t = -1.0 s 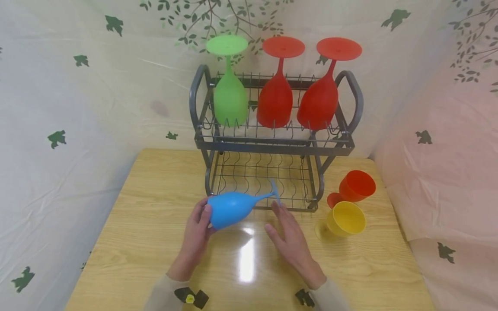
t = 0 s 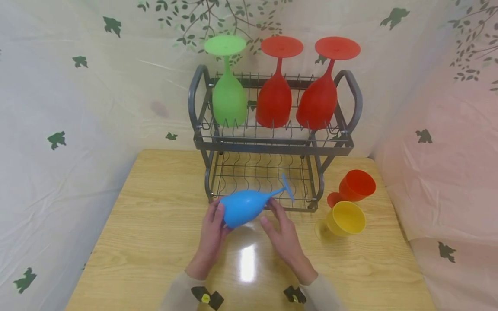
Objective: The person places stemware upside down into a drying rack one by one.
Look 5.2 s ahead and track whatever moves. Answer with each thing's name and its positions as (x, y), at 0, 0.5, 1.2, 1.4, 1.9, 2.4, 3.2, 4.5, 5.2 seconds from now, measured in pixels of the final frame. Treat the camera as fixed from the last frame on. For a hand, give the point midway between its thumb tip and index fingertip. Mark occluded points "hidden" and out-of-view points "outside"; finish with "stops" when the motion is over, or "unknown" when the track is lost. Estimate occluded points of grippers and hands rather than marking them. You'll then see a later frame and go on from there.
blue plastic wine glass: (249, 206) (253, 205) (256, 205) (256, 204) (256, 201) (253, 196) (247, 182) (232, 176) (229, 176)
left hand: (225, 200) (229, 201) (225, 203) (222, 205) (214, 210) (219, 215) (220, 216) unknown
right hand: (265, 206) (264, 204) (264, 204) (265, 203) (264, 200) (260, 195) (254, 180) (235, 174) (232, 174)

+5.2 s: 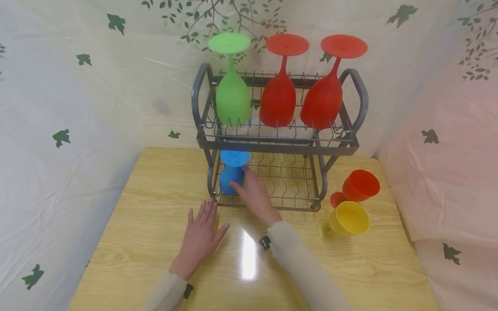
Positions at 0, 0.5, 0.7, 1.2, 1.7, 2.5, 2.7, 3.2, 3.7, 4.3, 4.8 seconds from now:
right hand: (235, 173) (234, 172) (234, 172) (232, 172) (238, 177) (272, 187) (289, 189) (331, 199) (359, 210) (365, 221) (355, 227)

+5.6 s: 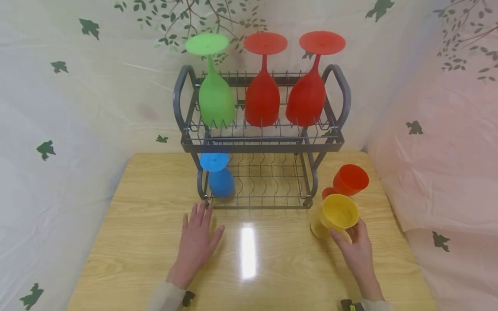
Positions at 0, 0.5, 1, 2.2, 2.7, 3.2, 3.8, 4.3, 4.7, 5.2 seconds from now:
yellow plastic wine glass: (336, 215) (325, 214) (297, 217) (267, 228) (267, 228) (260, 222) (255, 212) (252, 209) (256, 208) (260, 210)
left hand: (218, 217) (230, 214) (244, 212) (261, 225) (260, 227) (245, 222) (233, 216) (231, 213) (235, 212) (239, 212)
right hand: (340, 221) (329, 219) (304, 222) (272, 228) (269, 229) (278, 213) (301, 207) (298, 209) (286, 211) (274, 214)

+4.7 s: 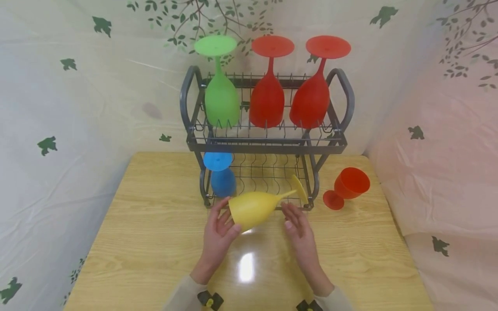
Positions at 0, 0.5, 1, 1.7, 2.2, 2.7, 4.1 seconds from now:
yellow plastic wine glass: (259, 207) (263, 209) (267, 210) (272, 200) (269, 189) (264, 183) (254, 176)
right hand: (288, 212) (276, 214) (271, 213) (277, 203) (274, 193) (268, 186) (257, 179)

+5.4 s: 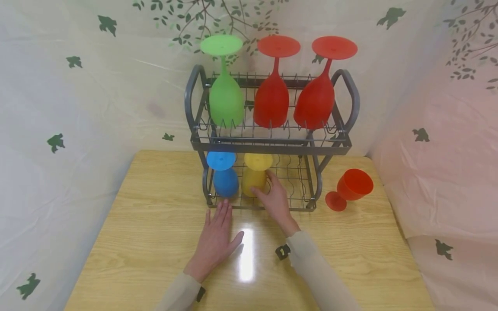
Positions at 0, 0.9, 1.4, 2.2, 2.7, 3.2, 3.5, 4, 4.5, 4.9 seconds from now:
red plastic wine glass: (350, 187) (350, 187) (350, 187) (350, 187) (350, 187) (350, 187) (350, 187) (356, 191) (356, 192) (335, 200)
right hand: (259, 178) (300, 188) (340, 192) (369, 190) (364, 193) (357, 191) (355, 191) (362, 195) (361, 197) (339, 204)

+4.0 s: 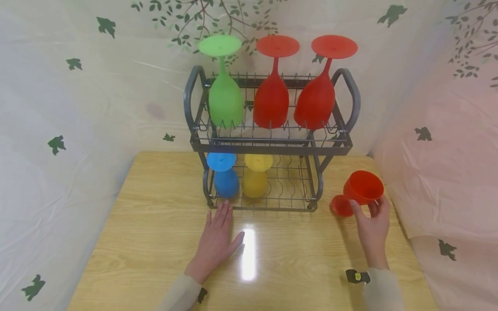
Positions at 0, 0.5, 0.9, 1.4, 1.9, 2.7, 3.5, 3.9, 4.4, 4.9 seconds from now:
red plastic wine glass: (358, 191) (358, 193) (336, 200) (300, 213) (278, 220) (272, 224) (261, 218) (257, 213) (255, 210) (261, 211)
right hand: (363, 195) (363, 197) (341, 205) (306, 214) (283, 224) (272, 227) (291, 213) (300, 207) (300, 209) (287, 212)

